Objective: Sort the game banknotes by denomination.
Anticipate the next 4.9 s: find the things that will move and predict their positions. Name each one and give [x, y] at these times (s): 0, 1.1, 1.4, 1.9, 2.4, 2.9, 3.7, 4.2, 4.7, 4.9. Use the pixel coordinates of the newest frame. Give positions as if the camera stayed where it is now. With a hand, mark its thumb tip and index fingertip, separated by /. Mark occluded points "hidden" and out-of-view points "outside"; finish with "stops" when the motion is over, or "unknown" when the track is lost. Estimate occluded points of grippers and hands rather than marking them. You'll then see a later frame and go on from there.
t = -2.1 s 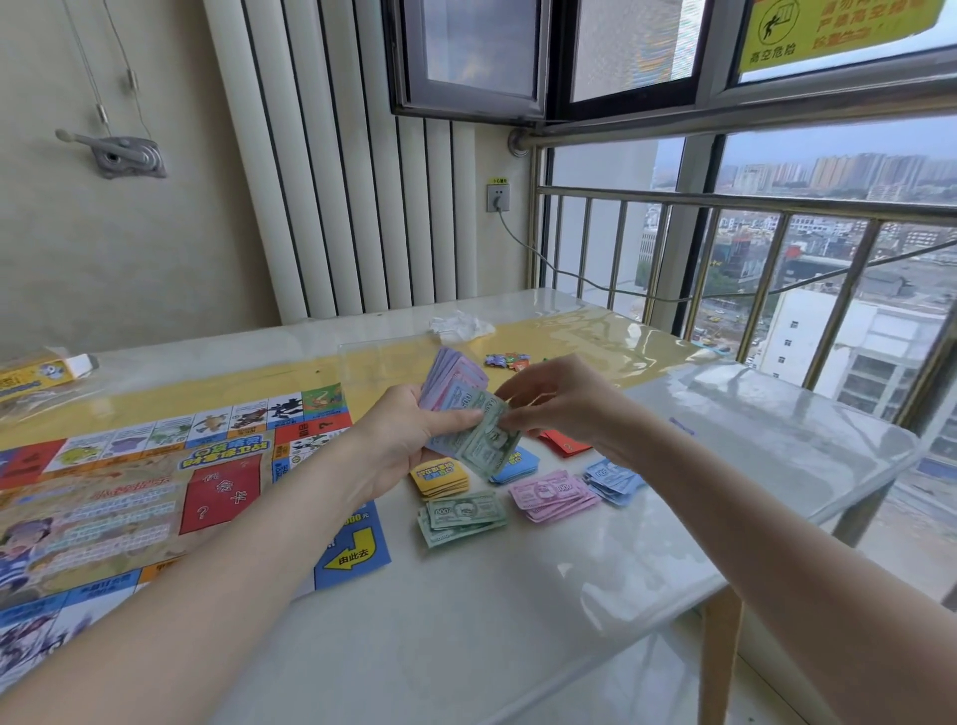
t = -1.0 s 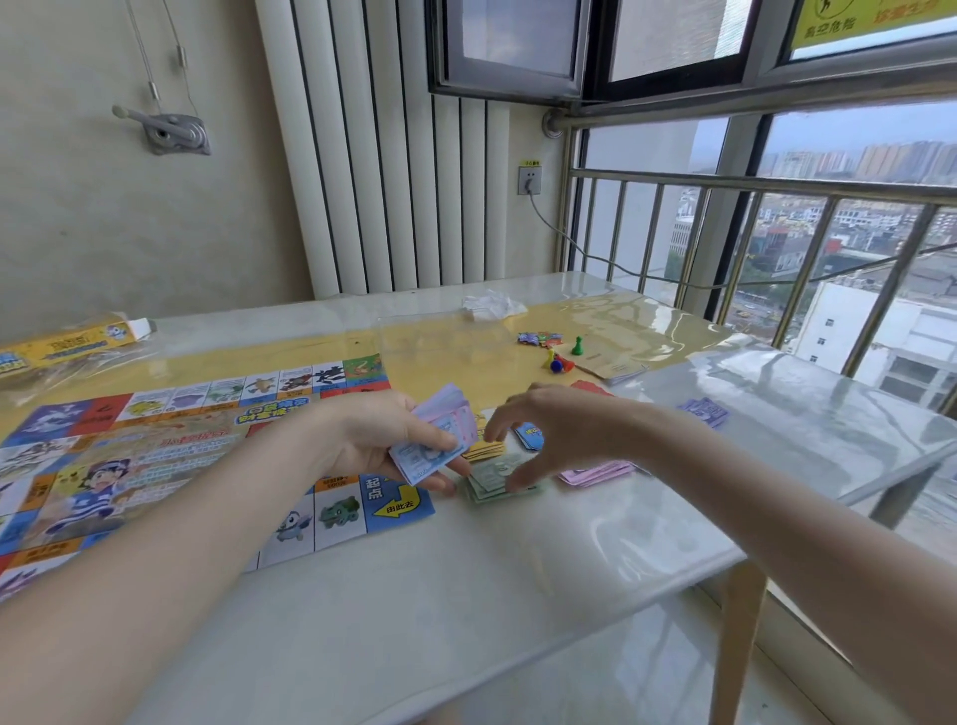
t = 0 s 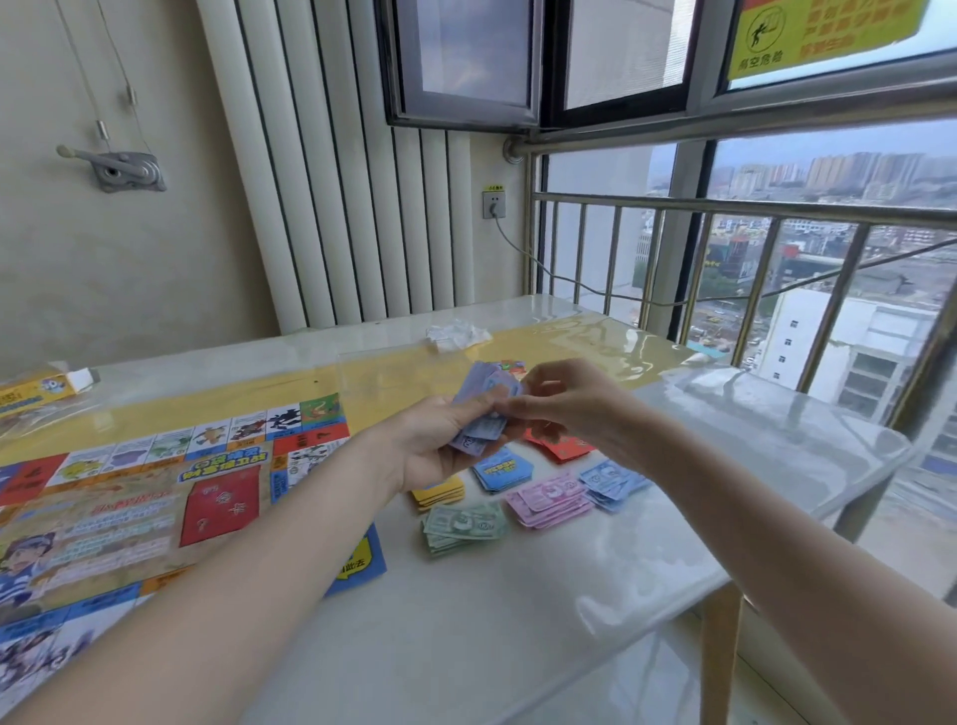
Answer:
bunch of mixed game banknotes: [483, 401] [542, 409] [545, 413] [512, 396] [520, 382] [532, 376] [576, 380] [564, 391] [501, 394] [485, 403]
blue game banknote: [484, 419] [617, 471] stops
purple game banknote: hidden [563, 428] [564, 434] [576, 420] [568, 412] [621, 373] [668, 439] stops
purple game banknote: hidden hidden hidden [522, 425] [537, 413] [548, 403] [654, 451] hidden hidden hidden
pink game banknote: hidden hidden hidden hidden hidden hidden [590, 385] [578, 405] [556, 434] [544, 480]
blue game banknote: hidden hidden hidden hidden hidden hidden hidden hidden [508, 403] [493, 415]
left hand: [509, 395]/[514, 412] [547, 425]/[553, 419] [553, 430]/[560, 425] [520, 422]/[526, 410] [542, 414]/[537, 396] [547, 392]/[547, 382] [595, 406]/[602, 409] [580, 404]/[598, 414] [509, 407]/[526, 407] [495, 415]/[511, 417]
right hand: [499, 409]/[521, 413] [626, 459]/[623, 442] [598, 422]/[603, 425] [574, 420]/[571, 414] [562, 412]/[565, 405] [616, 379]/[624, 372] [669, 439]/[670, 429] [577, 403]/[589, 402] [571, 431]/[563, 418] [552, 464]/[548, 460]

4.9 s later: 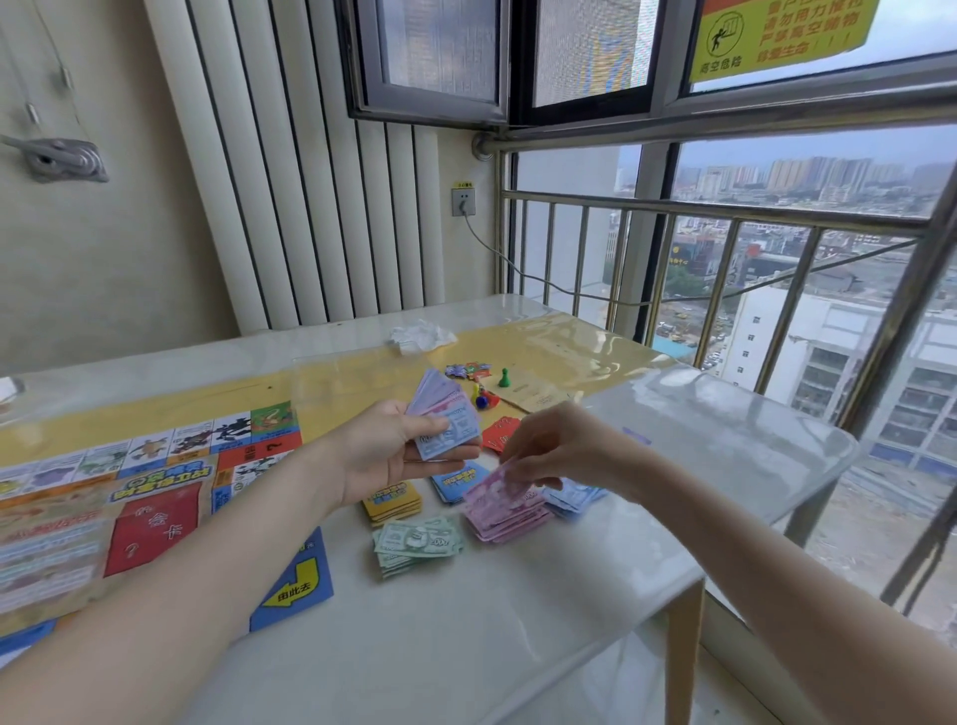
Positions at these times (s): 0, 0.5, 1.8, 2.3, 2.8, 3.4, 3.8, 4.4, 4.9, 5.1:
bunch of mixed game banknotes: [441, 413] [446, 448] [459, 464] [451, 409] [496, 399] [484, 407] [435, 412] [444, 422] [491, 420] [524, 408]
blue game banknote: [447, 428] [448, 464] [460, 480] [468, 443] [563, 434] [573, 491] stops
pink game banknote: hidden hidden hidden hidden [506, 412] [505, 430] [496, 516] stops
purple game banknote: hidden hidden hidden hidden hidden hidden [442, 436] [454, 463] [579, 396] [603, 415]
pink game banknote: hidden hidden hidden hidden hidden hidden hidden hidden [499, 435] [537, 421]
left hand: [451, 425]/[468, 427] [450, 469]/[460, 473] [458, 486]/[465, 489] [468, 435]/[481, 431] [502, 417]/[514, 413] [506, 429]/[509, 420] [444, 421]/[461, 427] [453, 434]/[471, 437] [499, 433]/[516, 434] [534, 422]/[545, 421]
right hand: [510, 476]/[505, 471] [513, 524]/[493, 476] [535, 480]/[502, 466] [477, 435]/[495, 447] [582, 429]/[582, 429] [515, 417]/[526, 418] [498, 508]/[500, 486] [481, 449]/[481, 425] [597, 390]/[590, 388] [611, 408]/[601, 401]

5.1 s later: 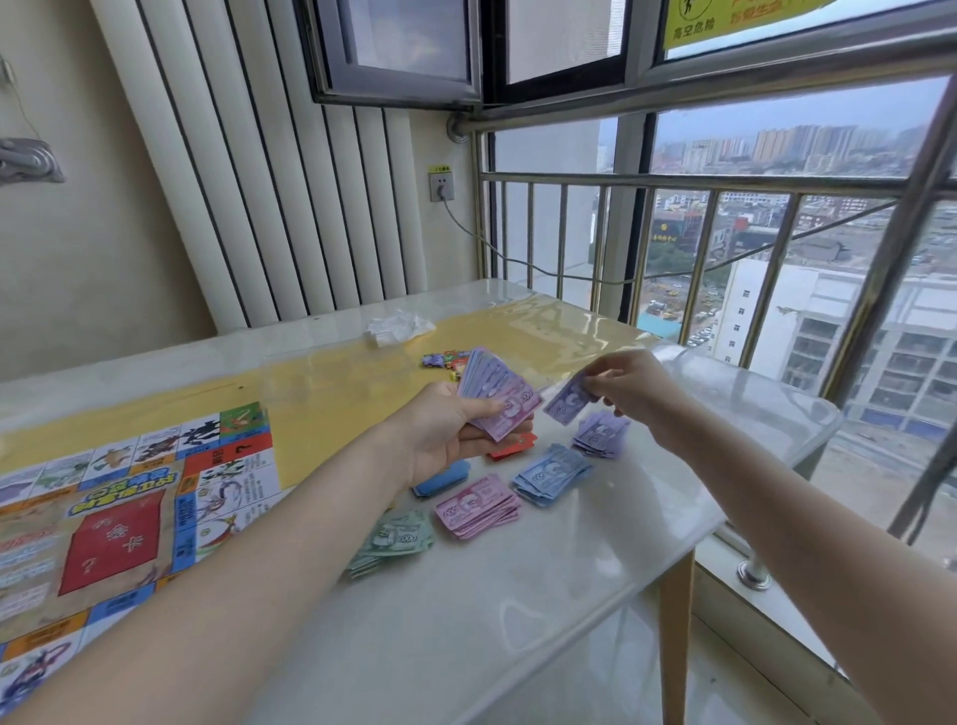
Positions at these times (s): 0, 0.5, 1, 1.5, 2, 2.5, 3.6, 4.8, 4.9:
bunch of mixed game banknotes: [496, 393] [488, 396] [413, 406] [409, 422] [388, 405] [408, 390] [466, 346] [474, 357] [471, 357]
purple game banknote: [573, 396] [602, 425] stops
pink game banknote: [507, 407] [500, 411] [470, 498] stops
few purple game banknotes: hidden hidden [412, 416] [400, 449] [381, 437] [407, 414] [499, 361] [510, 376] [558, 363]
left hand: [507, 408]/[518, 406] [501, 416]/[501, 405] [424, 415]/[439, 421] [425, 434]/[437, 435] [409, 421]/[417, 414] [418, 393]/[430, 388] [482, 355]/[498, 357] [484, 369]/[498, 372] [483, 367]/[501, 370]
right hand: [588, 388]/[578, 382] [549, 379]/[554, 383] [479, 487]/[472, 460] [446, 437]/[456, 445] [436, 420]/[444, 417] [454, 405]/[454, 405] [509, 367]/[510, 367] [527, 371]/[526, 352] [561, 361]/[561, 344]

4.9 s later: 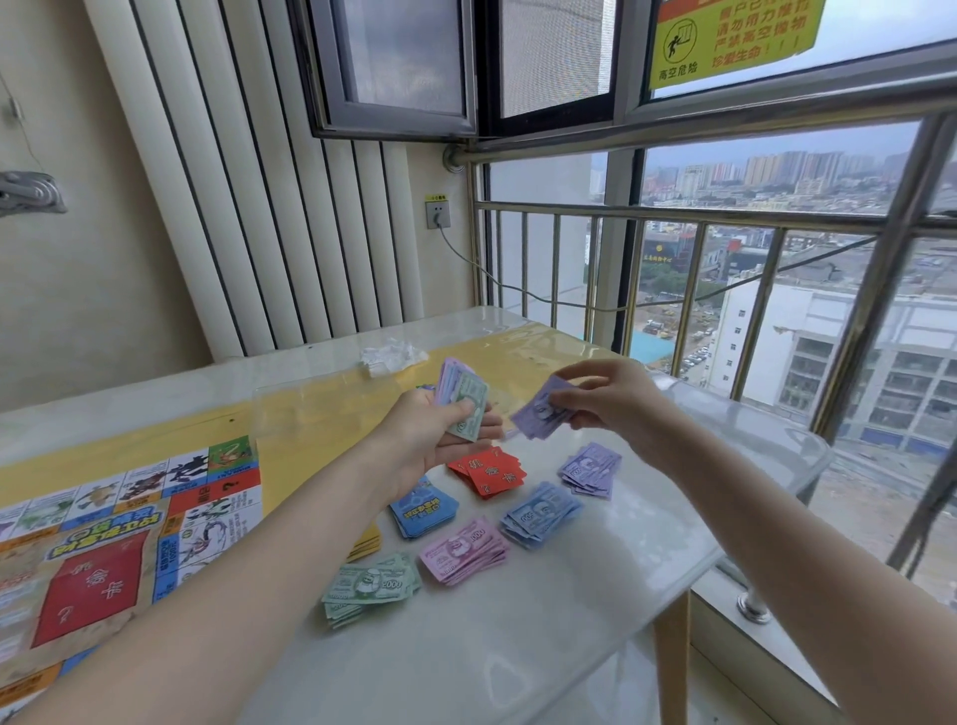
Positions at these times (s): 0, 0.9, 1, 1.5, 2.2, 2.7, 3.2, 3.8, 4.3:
bunch of mixed game banknotes: [461, 396] [498, 418] [498, 419] [495, 422] [412, 426] [305, 485] [325, 448] [505, 421] [483, 428]
few purple game banknotes: [544, 408] [589, 476] [591, 474] [592, 473] [575, 493] [575, 493] [575, 493] hidden hidden
green game banknote: [468, 407] [505, 426] [504, 428] [504, 432] [436, 451] [368, 591] [375, 583] stops
purple game banknote: hidden hidden hidden hidden hidden [263, 531] [297, 514] [593, 464] hidden
blue game banknote: hidden hidden hidden hidden hidden hidden [310, 455] [507, 427] [489, 435]
left hand: [472, 406]/[491, 409] [508, 426]/[528, 433] [506, 427]/[526, 433] [506, 432]/[527, 440] [429, 434]/[449, 446] [324, 498]/[336, 500] [341, 460]/[364, 467] [503, 405]/[532, 440] [496, 431]/[512, 438]
right hand: [550, 400]/[550, 381] [596, 469]/[553, 449] [601, 458]/[563, 444] [601, 472]/[568, 454] [453, 441]/[455, 428] [376, 559]/[383, 522] [376, 464]/[381, 468] [604, 439]/[603, 434] [499, 429]/[508, 427]

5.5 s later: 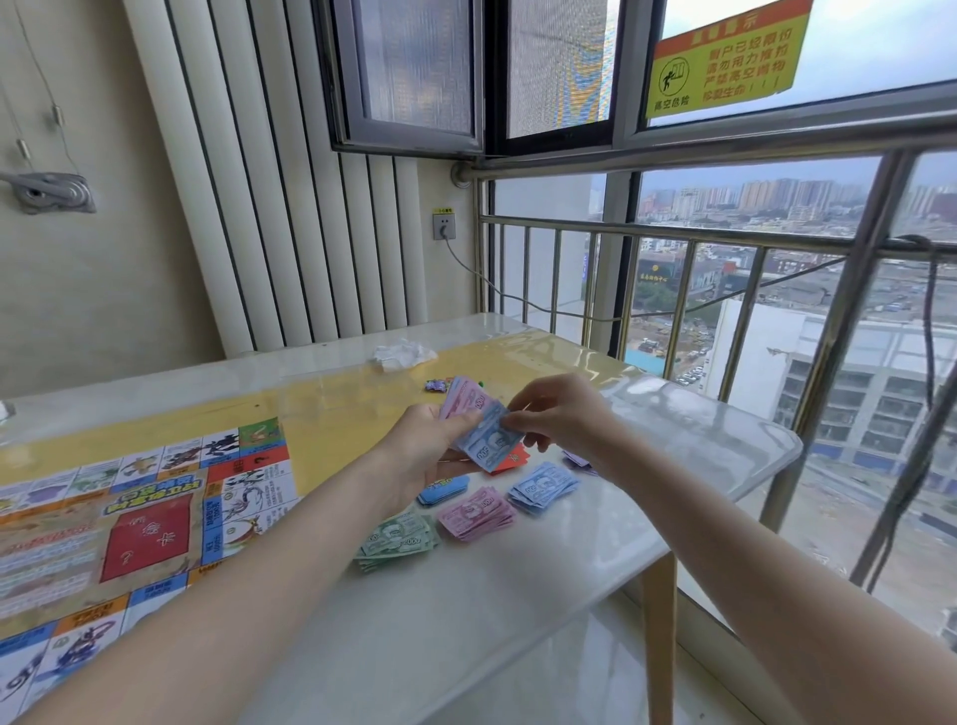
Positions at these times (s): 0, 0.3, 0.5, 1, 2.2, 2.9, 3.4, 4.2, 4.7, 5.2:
bunch of mixed game banknotes: [464, 407] [444, 414] [454, 421] [459, 424] [397, 441] [418, 438] [399, 412] [460, 437] [424, 427] [356, 412]
blue game banknote: [490, 437] [536, 442] [541, 487] [542, 487] [542, 487] [542, 487] [542, 487] hidden hidden hidden
pink game banknote: [464, 402] [446, 417] [457, 424] [465, 430] [473, 518] [475, 509] stops
blue game banknote: hidden hidden hidden hidden [401, 443] [426, 448] [418, 438] [540, 488] stops
pink game banknote: hidden hidden hidden hidden hidden hidden [413, 407] [463, 443] [431, 442] [382, 429]
left hand: [482, 412]/[488, 422] [459, 415]/[473, 427] [469, 424]/[482, 435] [481, 432]/[492, 440] [415, 442]/[430, 461] [424, 431]/[451, 456] [414, 425]/[431, 428] [473, 447]/[481, 457] [439, 422]/[456, 440] [371, 424]/[375, 424]
right hand: [504, 423]/[509, 423] [545, 426]/[557, 432] [545, 468]/[557, 470] [478, 422]/[491, 433] [483, 509]/[516, 498] [448, 435]/[439, 424] [442, 430]/[435, 411] [537, 451]/[536, 444] [452, 433]/[459, 427] [410, 410]/[396, 409]

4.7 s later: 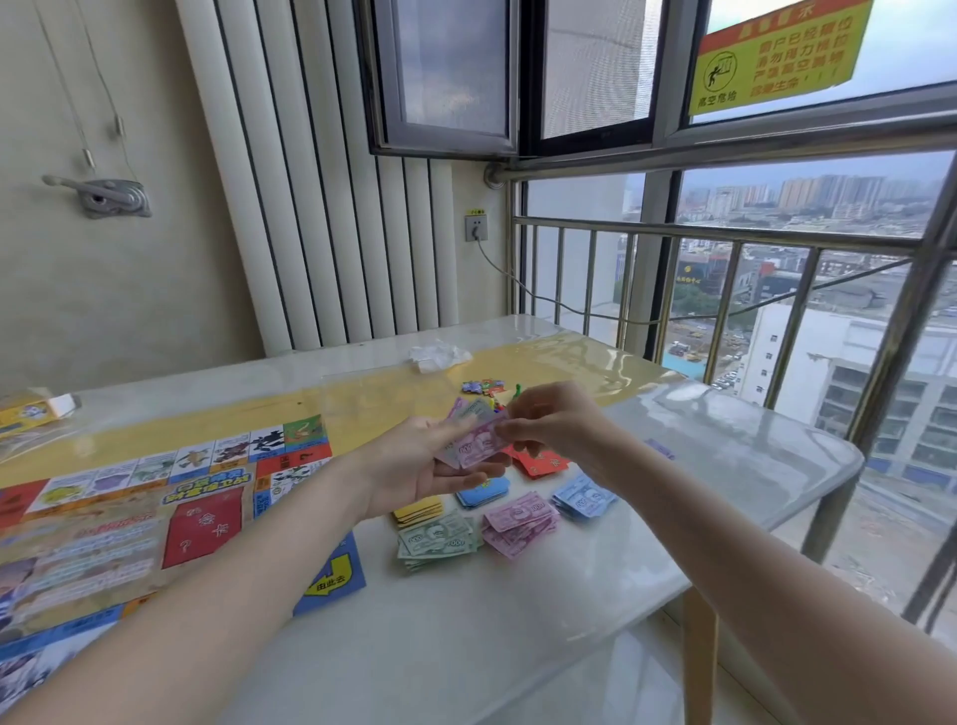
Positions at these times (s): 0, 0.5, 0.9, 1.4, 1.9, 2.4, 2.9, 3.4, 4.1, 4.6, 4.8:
bunch of mixed game banknotes: [470, 429] [400, 412] [401, 379] [419, 373] [411, 383] [411, 400] [418, 416] [441, 408] [483, 431] [465, 434] [446, 427]
pink game banknote: [476, 444] [423, 429] [433, 390] [472, 348] [462, 366] [441, 398] [447, 394] [504, 390] [506, 465] [519, 516] [519, 516]
pink game banknote: hidden [389, 399] [391, 370] [411, 360] [400, 369] [408, 380] [418, 392] [490, 391] [493, 467] hidden hidden
left hand: [485, 425]/[500, 443] [415, 424]/[418, 424] [424, 388]/[426, 394] [429, 374]/[445, 382] [420, 381]/[437, 392] [428, 391]/[434, 405] [439, 410]/[452, 416] [442, 400]/[455, 407] [479, 441]/[488, 436] [469, 437]/[471, 443] [452, 429]/[453, 433]
right hand: [496, 436]/[504, 430] [453, 411]/[438, 410] [483, 387]/[458, 385] [481, 351]/[476, 350] [471, 361]/[467, 362] [456, 389]/[448, 391] [455, 384]/[451, 388] [516, 383]/[512, 377] [520, 461]/[511, 450] [499, 409]/[494, 413] [465, 415]/[460, 413]

